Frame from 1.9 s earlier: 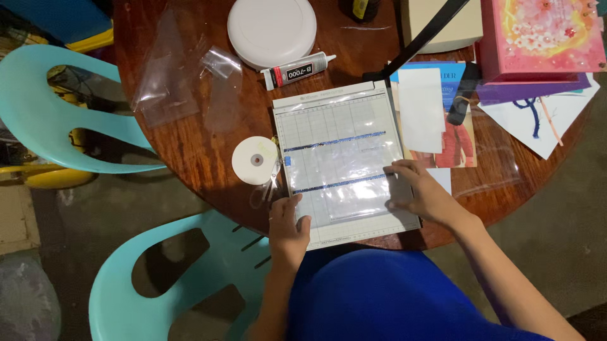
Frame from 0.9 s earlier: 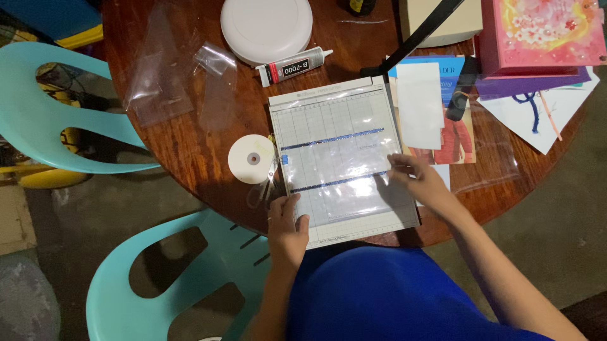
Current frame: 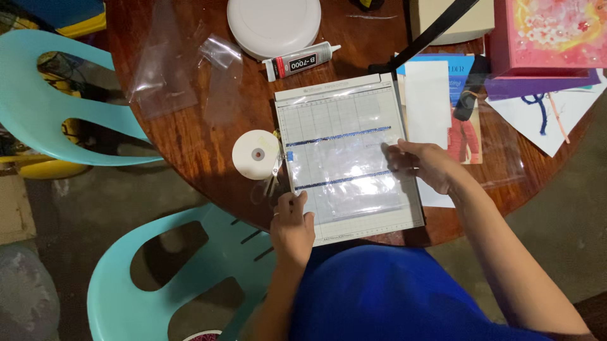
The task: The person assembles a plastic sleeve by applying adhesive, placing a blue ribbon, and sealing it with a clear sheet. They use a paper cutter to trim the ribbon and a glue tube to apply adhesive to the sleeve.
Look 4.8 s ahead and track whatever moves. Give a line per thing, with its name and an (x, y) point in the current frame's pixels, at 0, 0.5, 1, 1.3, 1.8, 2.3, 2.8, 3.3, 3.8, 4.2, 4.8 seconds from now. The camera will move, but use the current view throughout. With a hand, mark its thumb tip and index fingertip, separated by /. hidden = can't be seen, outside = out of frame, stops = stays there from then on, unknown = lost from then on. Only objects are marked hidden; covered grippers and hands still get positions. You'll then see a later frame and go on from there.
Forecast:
small clear plastic strip with blue ribbon: (341, 150) (341, 149) (348, 146) (350, 148) (343, 155) (340, 157) (334, 151) (451, 150) (561, 183) (533, 178) (442, 185)
large clear plastic sleeve with blue ribbon: (342, 161) (342, 161) (342, 161) (342, 161) (342, 161) (342, 161) (342, 161) (342, 161) (348, 167) (299, 168) (199, 117)
small blue binder clip: (290, 156) (290, 156) (290, 156) (290, 156) (272, 158) (257, 159) (244, 159) (246, 158) (248, 157) (236, 140) (236, 140)
left hand: (308, 212)/(302, 194) (310, 213)/(303, 194) (312, 215)/(292, 192) (309, 210)/(287, 188) (292, 159)/(286, 160) (284, 158)/(282, 163) (243, 162)/(233, 155) (283, 134)/(272, 126) (290, 127)/(281, 130) (227, 137)/(227, 130) (111, 78)/(108, 60)
right hand: (402, 141)/(388, 153) (385, 143)/(385, 144) (387, 145)/(383, 141) (399, 144)/(395, 142) (384, 146)/(380, 146) (381, 148)/(378, 147) (364, 143)/(358, 143) (517, 149)/(509, 140) (592, 187)/(589, 179) (567, 179)/(558, 172) (490, 186)/(485, 179)

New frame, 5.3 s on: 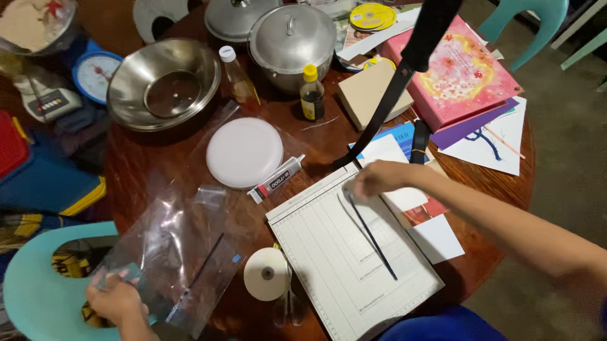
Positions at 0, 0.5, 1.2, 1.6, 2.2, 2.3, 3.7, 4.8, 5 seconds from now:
small clear plastic strip with blue ribbon: (384, 227) (372, 212) (369, 212) (371, 214) (371, 214) (370, 214) (357, 207) stops
left hand: (115, 274)/(102, 273) (153, 262)/(105, 281) (369, 200)/(359, 178) (364, 193)/(355, 173) (357, 189)/(351, 170) (357, 189)/(351, 169) (315, 200)/(329, 182) stops
right hand: (367, 197)/(361, 196) (378, 202)/(379, 190) (379, 200)/(376, 201) (379, 199)/(376, 202) (376, 196)/(375, 201) (377, 197)/(377, 201) (385, 216)/(386, 212) stops

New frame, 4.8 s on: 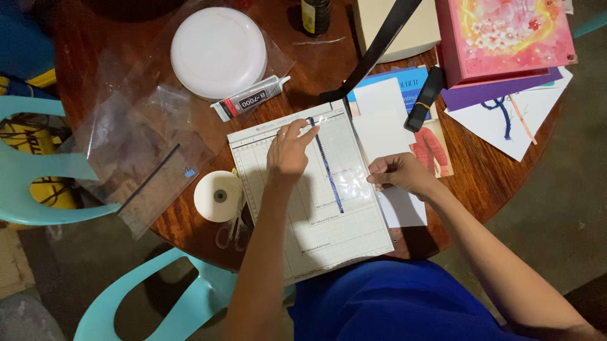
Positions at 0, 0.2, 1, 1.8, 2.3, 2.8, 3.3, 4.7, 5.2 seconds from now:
small clear plastic strip with blue ribbon: (341, 163) (342, 164) (342, 162) (342, 163) (348, 167) (354, 165) (354, 165) (357, 166) (355, 172)
black paper cutter blade arm: (383, 38) (383, 38) (383, 38) (383, 38) (383, 38) (383, 38) (383, 38) (383, 38) (423, 28)
left hand: (292, 149)/(316, 130) (292, 149)/(316, 130) (293, 149)/(317, 128) (293, 150)/(317, 129) (337, 138)/(337, 119) (351, 127)/(348, 111) (348, 123)/(348, 108) (355, 141)/(356, 126) (358, 146)/(357, 127)
right hand: (371, 179)/(371, 174) (371, 179)/(371, 174) (372, 179)/(371, 173) (371, 178)/(371, 173) (370, 180)/(371, 175) (370, 180)/(371, 177) (372, 186)/(374, 184) (379, 195)/(382, 195) (537, 35)/outside

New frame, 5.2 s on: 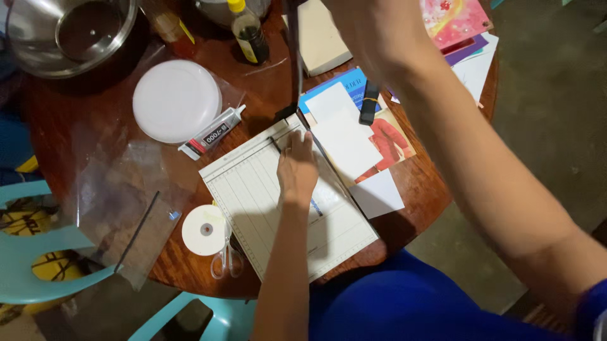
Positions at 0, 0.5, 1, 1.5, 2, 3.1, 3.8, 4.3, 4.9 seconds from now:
small clear plastic strip with blue ribbon: (315, 175) (317, 175) (317, 174) (314, 173) (305, 163) (303, 157) stops
black paper cutter blade arm: (296, 43) (364, 186) (355, 185) (346, 177) (343, 176) (342, 180) (343, 178) (343, 178) (339, 174)
left hand: (311, 152)/(307, 134) (316, 154)/(308, 132) (313, 152)/(306, 131) (323, 165)/(305, 128) (324, 166)/(302, 125) (324, 165)/(321, 161) (331, 182)/(323, 156) (329, 179)/(316, 147) (331, 182)/(324, 166)
right hand: (359, 31)/outside (413, 257)/(401, 216) (397, 254)/(394, 227) (388, 244)/(390, 245) (387, 246)/(389, 243) (382, 246)/(385, 241) (384, 246)/(386, 243) (385, 244)/(388, 244) (381, 241)/(385, 240)

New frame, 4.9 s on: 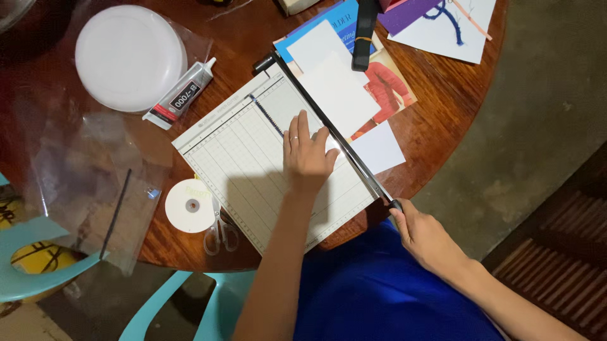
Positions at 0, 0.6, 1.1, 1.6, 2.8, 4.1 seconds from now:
small clear plastic strip with blue ribbon: (299, 126) (299, 127) (314, 136) (300, 160) (279, 205) (279, 205)
large clear plastic sleeve with blue ribbon: (95, 175) (95, 175) (95, 175) (95, 175) (95, 175) outside
black paper cutter blade arm: (341, 142) (341, 142) (378, 159) outside stops
left hand: (332, 152)/(323, 135) (335, 155)/(324, 133) (304, 135)/(308, 115) (321, 224)/(311, 201) (200, 260)/(187, 257) outside
right hand: (394, 211)/(397, 209) (390, 213)/(397, 215) (429, 191)/(441, 229) outside/(324, 12) (376, 106)/(368, 86) (246, 143)/(189, 177)

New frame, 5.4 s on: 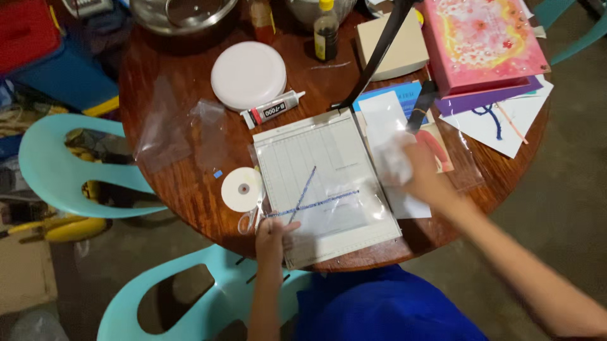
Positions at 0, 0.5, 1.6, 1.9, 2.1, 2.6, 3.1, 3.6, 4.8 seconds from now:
small clear plastic strip with blue ribbon: (315, 207) (314, 209) (208, 242) (219, 233) (244, 240) (226, 261) (217, 260) (302, 181) (313, 168)
large clear plastic sleeve with blue ribbon: (321, 185) (320, 180) (320, 176) (318, 179) (317, 179) (323, 181) (321, 180) (308, 174) (308, 174)
left hand: (280, 220)/(288, 224) (278, 234)/(278, 230) (198, 258)/(194, 258) (206, 257)/(204, 248) (216, 262)/(215, 253) (208, 273)/(206, 270) (213, 269)/(209, 267) (269, 187)/(272, 180) (269, 175)/(268, 165)
right hand: (390, 178)/(395, 144) (348, 208)/(348, 171) (341, 228)/(325, 207) (337, 231)/(322, 211) (334, 225)/(321, 204) (262, 177)/(255, 149) (261, 176)/(257, 141) (337, 171)/(310, 166) (350, 159)/(349, 155)

